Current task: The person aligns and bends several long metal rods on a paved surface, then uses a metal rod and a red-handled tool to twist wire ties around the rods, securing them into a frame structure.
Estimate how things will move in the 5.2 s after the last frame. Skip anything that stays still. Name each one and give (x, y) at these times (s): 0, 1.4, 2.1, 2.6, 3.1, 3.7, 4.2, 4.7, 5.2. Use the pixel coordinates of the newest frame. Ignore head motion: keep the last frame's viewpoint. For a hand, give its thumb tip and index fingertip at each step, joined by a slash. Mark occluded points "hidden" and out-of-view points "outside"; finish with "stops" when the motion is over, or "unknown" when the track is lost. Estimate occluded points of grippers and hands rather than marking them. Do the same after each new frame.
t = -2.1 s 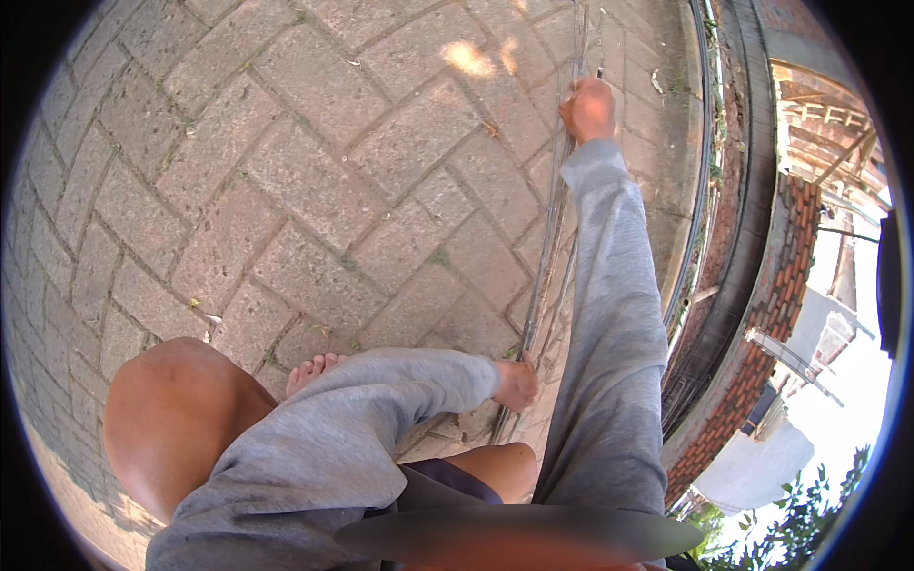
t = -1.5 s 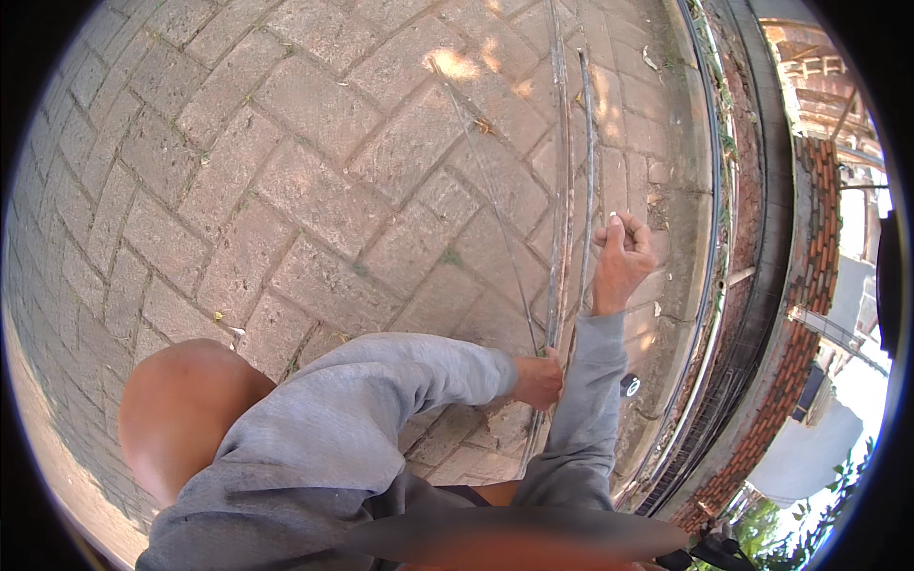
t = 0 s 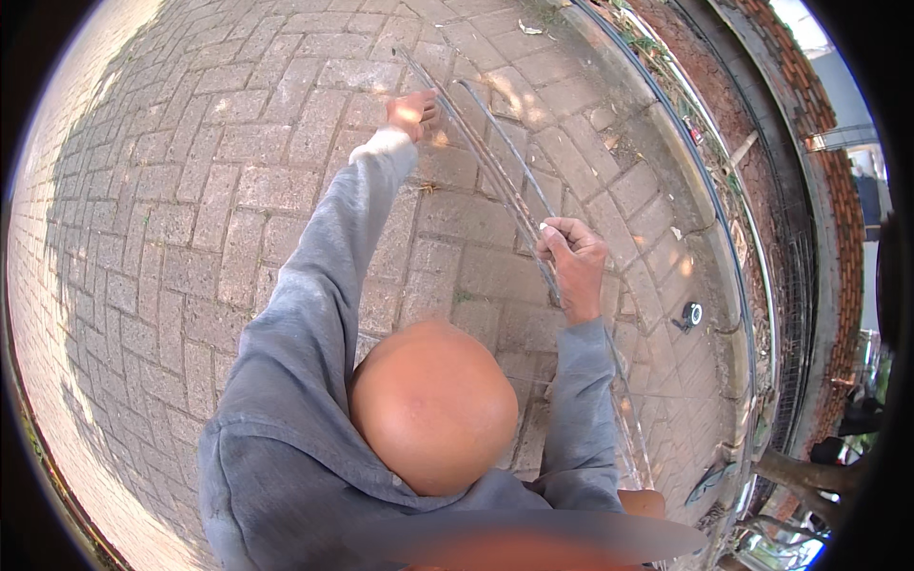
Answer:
long grey steel rod: (534, 250) (545, 280) (560, 309) (567, 327) (589, 368) (584, 365) (572, 368) (572, 370) (562, 362)
small white chalk piece: (543, 226) (470, 205) (456, 253) (497, 215) (557, 302) (529, 327) (532, 371) (573, 385) (589, 372)
left hand: (433, 91)/(434, 99) (433, 102)/(422, 106) (421, 99)/(418, 98) (419, 100)/(420, 99) (406, 97)/(406, 95) (408, 94)/(410, 97) (405, 84)/(408, 86) (398, 79)/(404, 78) (394, 83)/(402, 79)
right hand: (548, 229)/(545, 223) (473, 210)/(476, 208) (458, 256)/(459, 255) (490, 225)/(494, 223) (564, 305)/(563, 306) (530, 331)/(532, 331) (523, 383)/(529, 377) (571, 388)/(576, 387) (583, 375)/(586, 373)

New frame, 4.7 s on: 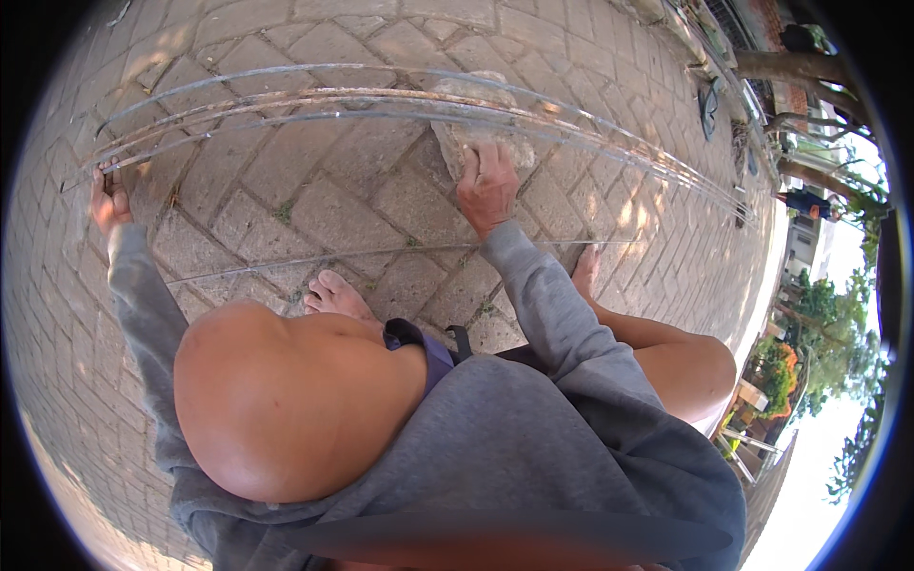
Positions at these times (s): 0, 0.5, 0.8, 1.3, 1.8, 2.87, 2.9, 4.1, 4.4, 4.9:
long grey steel rod: (478, 121) (462, 125) (497, 129) (520, 133) (565, 143) (562, 158) (559, 158) (570, 149) (573, 156) (572, 159)
small white chalk piece: (467, 148) (472, 120) (540, 111) (559, 137) (628, 156) (679, 212) (674, 209) (674, 186) (664, 180) (632, 243)
left hand: (96, 173)/(98, 166) (98, 179)/(100, 166) (96, 171)/(104, 163) (94, 176)/(102, 174) (87, 166)/(87, 179) (567, 153)/(575, 147) (567, 156)/(575, 150) (550, 143)/(558, 143) (550, 145)/(556, 146) (582, 148)/(581, 141)
right hand: (469, 153)/(473, 147) (470, 128)/(471, 123) (544, 114)/(545, 109) (560, 136)/(561, 131) (628, 157)/(629, 153) (681, 212)/(678, 209) (676, 212)/(673, 208) (676, 186)/(674, 183) (666, 180)/(665, 177) (635, 247)/(633, 246)

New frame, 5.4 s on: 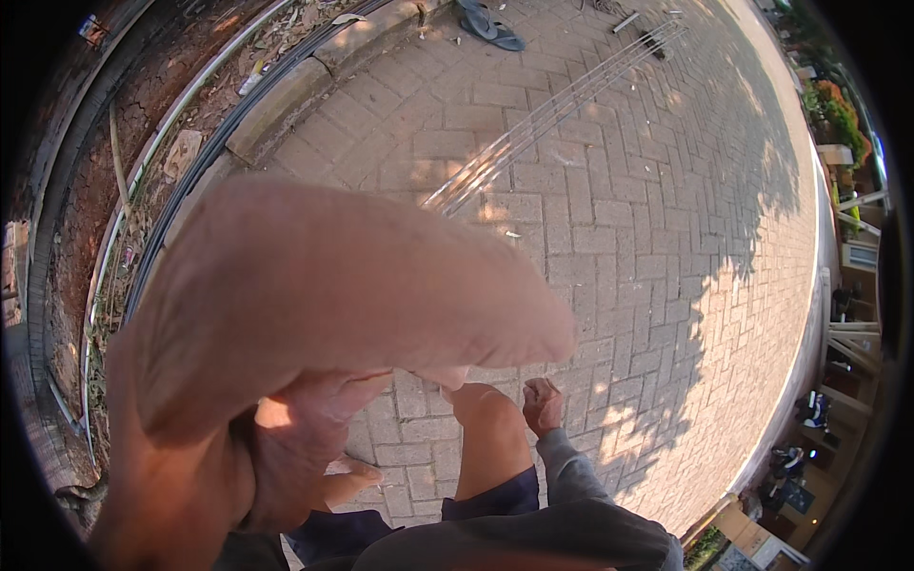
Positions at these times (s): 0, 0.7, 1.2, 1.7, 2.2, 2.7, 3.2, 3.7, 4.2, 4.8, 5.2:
long grey steel rod: (493, 174) (493, 174) (493, 174) (509, 178) (522, 166) (521, 170) (517, 164) (533, 150) (566, 118) (584, 114) (582, 117)
small white chalk piece: hidden hidden (532, 151) (546, 139) (558, 129) (583, 134) (605, 139) (617, 120) (629, 102) (630, 89) (630, 81)
left hand: (410, 379)/(416, 344) (556, 58)/(533, 46) (498, 174)/(498, 180) (496, 176)/(493, 178) (492, 182)/(488, 185) (488, 186)/(487, 187) (506, 176)/(495, 182) (521, 164)/(516, 157) (573, 130)/(569, 122) (590, 110)/(588, 107) (587, 111)/(585, 106)
right hand: (526, 388)/(526, 384) (609, 205)/(608, 204) (532, 152)/(529, 150) (531, 174)/(532, 174) (561, 128)/(557, 126) (557, 137)/(554, 136) (607, 140)/(605, 139) (580, 114)/(579, 111) (630, 101)/(626, 101) (603, 99)/(603, 99) (632, 81)/(629, 81)

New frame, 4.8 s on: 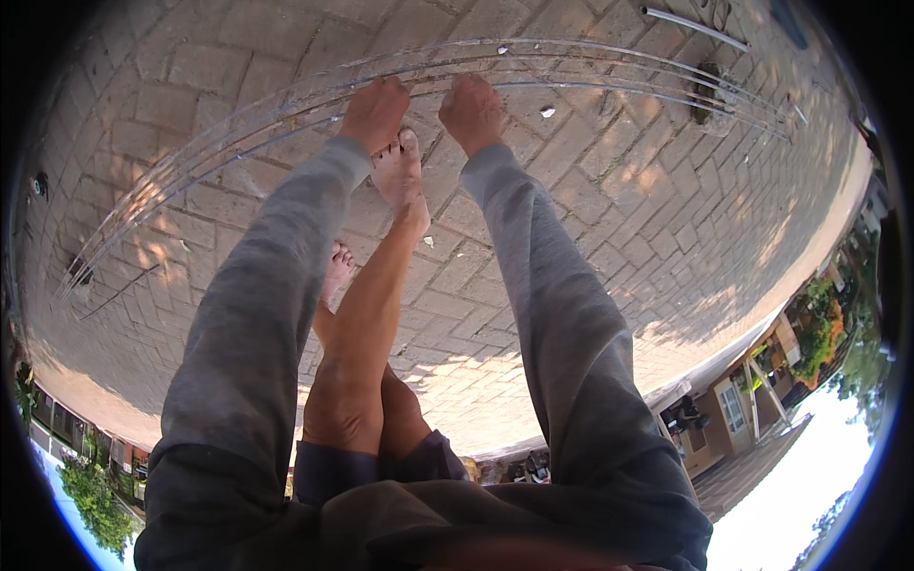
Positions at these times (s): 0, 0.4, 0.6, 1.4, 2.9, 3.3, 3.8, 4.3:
long grey steel rod: (417, 93) (418, 95) (411, 96) (470, 81) (691, 104) stops
small white chalk piece: (527, 116) (559, 101) (557, 81) hidden hidden hidden hidden hidden
rectangular steel stirrup: hidden hidden hidden hidden (725, 15) (725, 15) (725, 15) outside
left hand: (385, 112)/(392, 101) (378, 111)/(388, 97) (369, 115)/(379, 99) (335, 114)/(347, 101) (649, 142)/(644, 128) (693, 191)/(687, 181) (722, 93)/(721, 74) (728, 114)/(727, 100)
right hand: (449, 98)/(454, 97) (560, 105)/(560, 99) (559, 78)/(558, 76) (621, 84)/(619, 82) (718, 185)/(712, 181) (756, 131)/(747, 132) (730, 32)/(725, 20) outside

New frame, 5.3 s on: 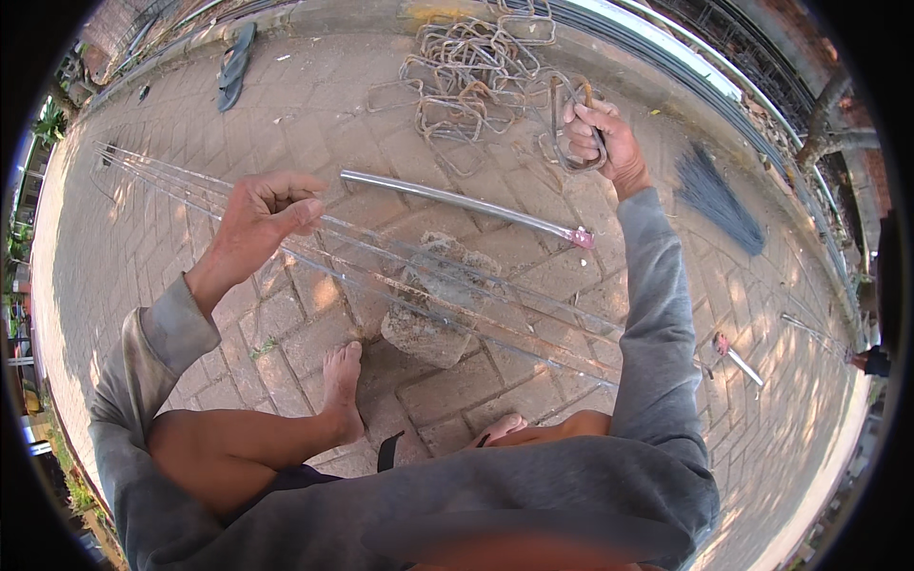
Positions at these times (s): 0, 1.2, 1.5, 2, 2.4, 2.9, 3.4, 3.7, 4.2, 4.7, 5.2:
rectangular steel stirrup: (574, 126) (512, 249) (428, 226) (454, 184) (428, 185) (366, 179) (355, 161) (351, 159) (372, 161) (364, 150) (358, 147)
rectangular steel stirrup: hidden (461, 177) (443, 234) (450, 190) (391, 188) (384, 188) (370, 171) (364, 170) (382, 173) (368, 164) (364, 158)
rectangular steel stirrup: (454, 151) (454, 151) (454, 151) (454, 151) (454, 151) (454, 151) (459, 156) (524, 135) (374, 169) (361, 162) (354, 157)
rectangular steel stirrup: hidden hidden hidden hidden hidden hidden (442, 111) (442, 111) (440, 111) (432, 102) (463, 107)
left hand: (315, 204)/(322, 189) (457, 162)/(470, 163) (426, 224)/(435, 214) (457, 200)/(469, 203) (400, 179)/(416, 178) (390, 181)/(408, 177) (379, 165)/(386, 158) (370, 166)/(379, 157) (384, 174)/(389, 171) (371, 162)/(377, 154) (361, 159)/(368, 147)
right hand: (580, 109)/(568, 119) (552, 234)/(536, 220) (507, 222)/(501, 214) (469, 220)/(470, 213) (495, 199)/(483, 190) (460, 146)/(468, 139) (475, 169)/(473, 166) (533, 154)/(533, 152) (472, 124)/(475, 115) (497, 115)/(495, 124) (512, 123)/(514, 134)

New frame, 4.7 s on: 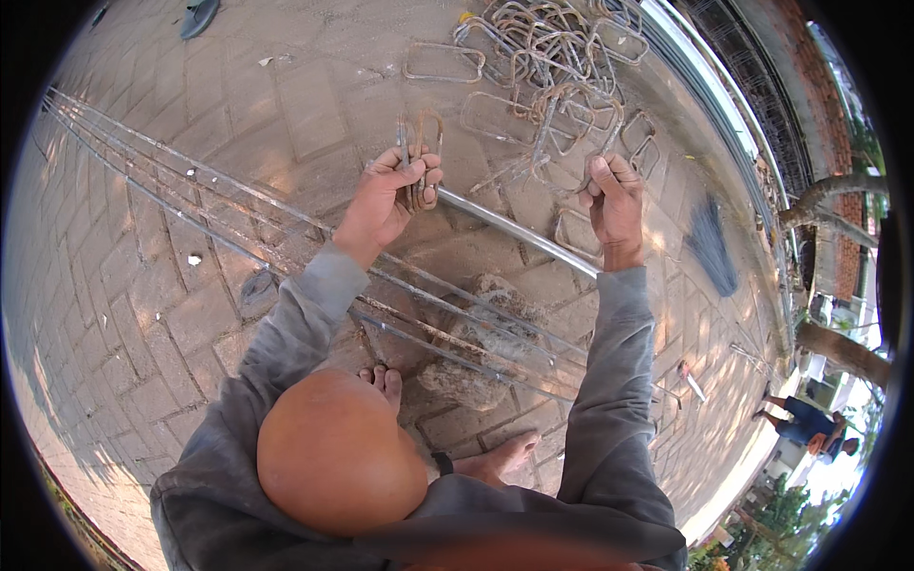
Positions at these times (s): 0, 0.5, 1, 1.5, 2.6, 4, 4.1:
rectangular steel stirrup: (428, 157) (428, 153) (439, 156) (440, 159) (431, 177) (415, 185) (415, 185)
rectangular steel stirrup: (410, 163) (410, 156) (413, 156) (414, 160) (421, 177) (407, 186) (407, 185)
rectangular steel stirrup: (403, 160) (399, 153) (403, 154) (405, 157) (415, 174) (401, 180) (401, 180)
rectangular steel stirrup: (574, 150) (592, 161) (577, 178) stops
rectangular steel stirrup: (506, 174) (515, 184) (504, 184) (541, 150) (478, 167) (430, 181) (430, 181)
rectangular steel stirrup: (500, 118) (500, 118) (500, 118) (500, 118) (500, 118) (498, 131) (496, 138)
left hand: (416, 162)/(424, 151) (407, 157)/(417, 140) (408, 162)/(422, 146) (410, 161)/(426, 148) (427, 188)/(438, 177) (428, 175)/(439, 162) (427, 174)/(439, 161)
right hand: (597, 158)/(590, 167) (598, 163)/(593, 174) (537, 177)/(543, 171) (603, 170)/(613, 161) (519, 135)/(514, 122) (490, 160)/(506, 143) (492, 162)/(506, 147)

